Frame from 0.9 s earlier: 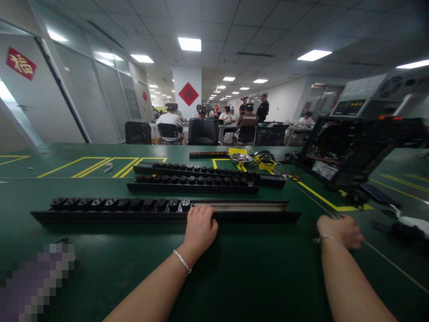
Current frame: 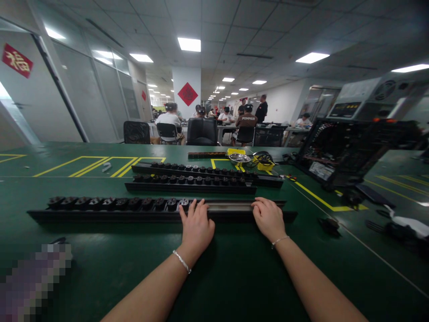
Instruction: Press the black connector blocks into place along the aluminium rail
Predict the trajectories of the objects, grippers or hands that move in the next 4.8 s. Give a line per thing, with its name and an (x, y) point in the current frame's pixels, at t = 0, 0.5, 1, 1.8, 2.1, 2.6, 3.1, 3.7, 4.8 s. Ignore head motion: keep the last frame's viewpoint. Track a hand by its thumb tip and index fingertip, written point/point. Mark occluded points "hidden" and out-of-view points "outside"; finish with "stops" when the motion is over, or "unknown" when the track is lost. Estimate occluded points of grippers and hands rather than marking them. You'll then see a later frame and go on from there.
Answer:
black connector block: (184, 204) (184, 204) (184, 205) (193, 206) (194, 207) (194, 207) hidden hidden (215, 208)
left hand: (207, 219)/(209, 208) (207, 217)/(209, 210) (209, 219)/(210, 212) (214, 223)/(215, 218) (214, 222)/(216, 217) (213, 223)/(216, 216) (214, 223)/(216, 209) (212, 221)/(210, 203) (211, 219)/(210, 205)
right hand: (257, 206)/(251, 207) (257, 206)/(252, 209) (258, 209)/(256, 217) (261, 211)/(263, 220) (261, 211)/(263, 219) (260, 208)/(263, 219) stops

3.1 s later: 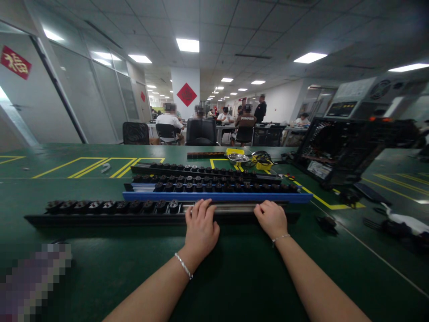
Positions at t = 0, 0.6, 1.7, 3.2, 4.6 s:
black connector block: hidden hidden (214, 207) (229, 206) (239, 205)
right hand: (257, 206)/(260, 216) (257, 206)/(259, 216) (257, 205)/(259, 215) (227, 207)/(228, 201) (236, 207)/(237, 203)

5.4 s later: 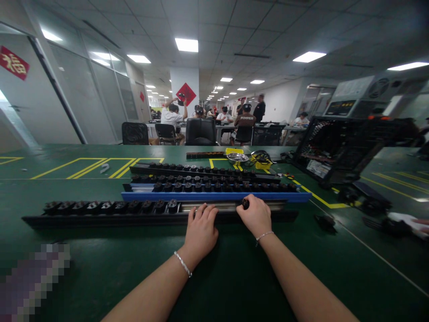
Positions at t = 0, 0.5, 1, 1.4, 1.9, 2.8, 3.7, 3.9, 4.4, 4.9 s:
black connector block: (245, 204) (252, 203) (255, 203) (258, 204) (260, 204) (270, 204) (280, 203) (282, 203) (284, 204) (285, 203)
right hand: (243, 205)/(244, 204) (249, 205)/(250, 204) (251, 205)/(252, 201) (253, 206)/(253, 201) (256, 205)/(257, 201) (266, 204)/(268, 199) (276, 204)/(279, 199) (277, 204)/(280, 199) stops

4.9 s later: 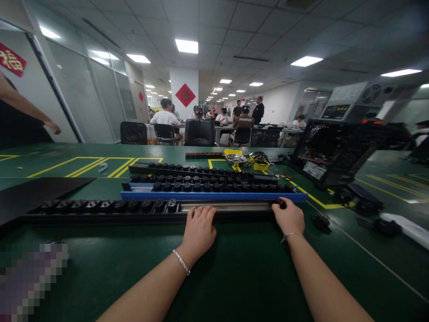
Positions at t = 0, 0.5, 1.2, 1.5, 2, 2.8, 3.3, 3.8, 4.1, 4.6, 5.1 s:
black connector block: (282, 204) (284, 204) (290, 204) (293, 204) (297, 205) (308, 207) (310, 213) (307, 214) stops
right hand: (277, 204)/(280, 199) (278, 204)/(282, 200) (283, 205)/(287, 200) (286, 204)/(290, 200) (290, 205)/(293, 200) (299, 206)/(303, 203) (304, 214)/(306, 210) (301, 207)/(302, 201) (258, 205)/(254, 199) (245, 215)/(248, 210) (245, 214)/(252, 214)

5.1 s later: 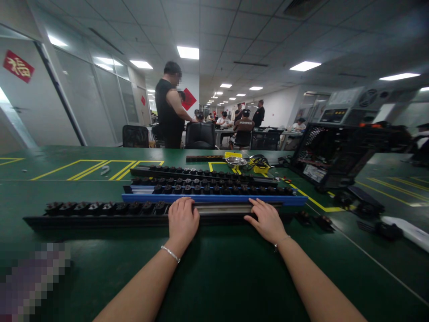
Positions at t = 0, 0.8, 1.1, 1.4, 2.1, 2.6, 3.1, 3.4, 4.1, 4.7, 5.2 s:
black connector block: hidden hidden hidden (192, 206) (197, 206) (204, 208) (208, 207) (210, 208) (213, 207) stops
left hand: (195, 209)/(194, 203) (193, 209)/(188, 198) (195, 209)/(190, 198) (196, 210)/(192, 198) (198, 211)/(194, 199) (200, 211)/(200, 204) (203, 212)/(204, 206) (204, 213)/(205, 207) (207, 217)/(209, 207) stops
right hand: (245, 217)/(252, 217) (246, 216)/(253, 217) (247, 216)/(254, 217) (247, 216)/(254, 217) (247, 215)/(254, 218) (246, 216)/(254, 218) (246, 219)/(241, 208) (230, 225)/(222, 210) (228, 226)/(218, 212) stops

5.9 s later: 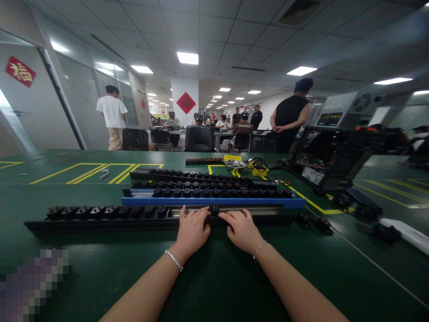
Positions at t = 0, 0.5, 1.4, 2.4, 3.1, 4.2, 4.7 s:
black connector block: (214, 210) (217, 209) (221, 210) (223, 210) (225, 211) (228, 210) (228, 210)
right hand: (230, 228)/(219, 216) (220, 216)/(221, 205) (218, 212)/(220, 205) (219, 211)/(221, 205) (221, 211)/(223, 206) (225, 210)/(227, 209) (226, 210)/(227, 210)

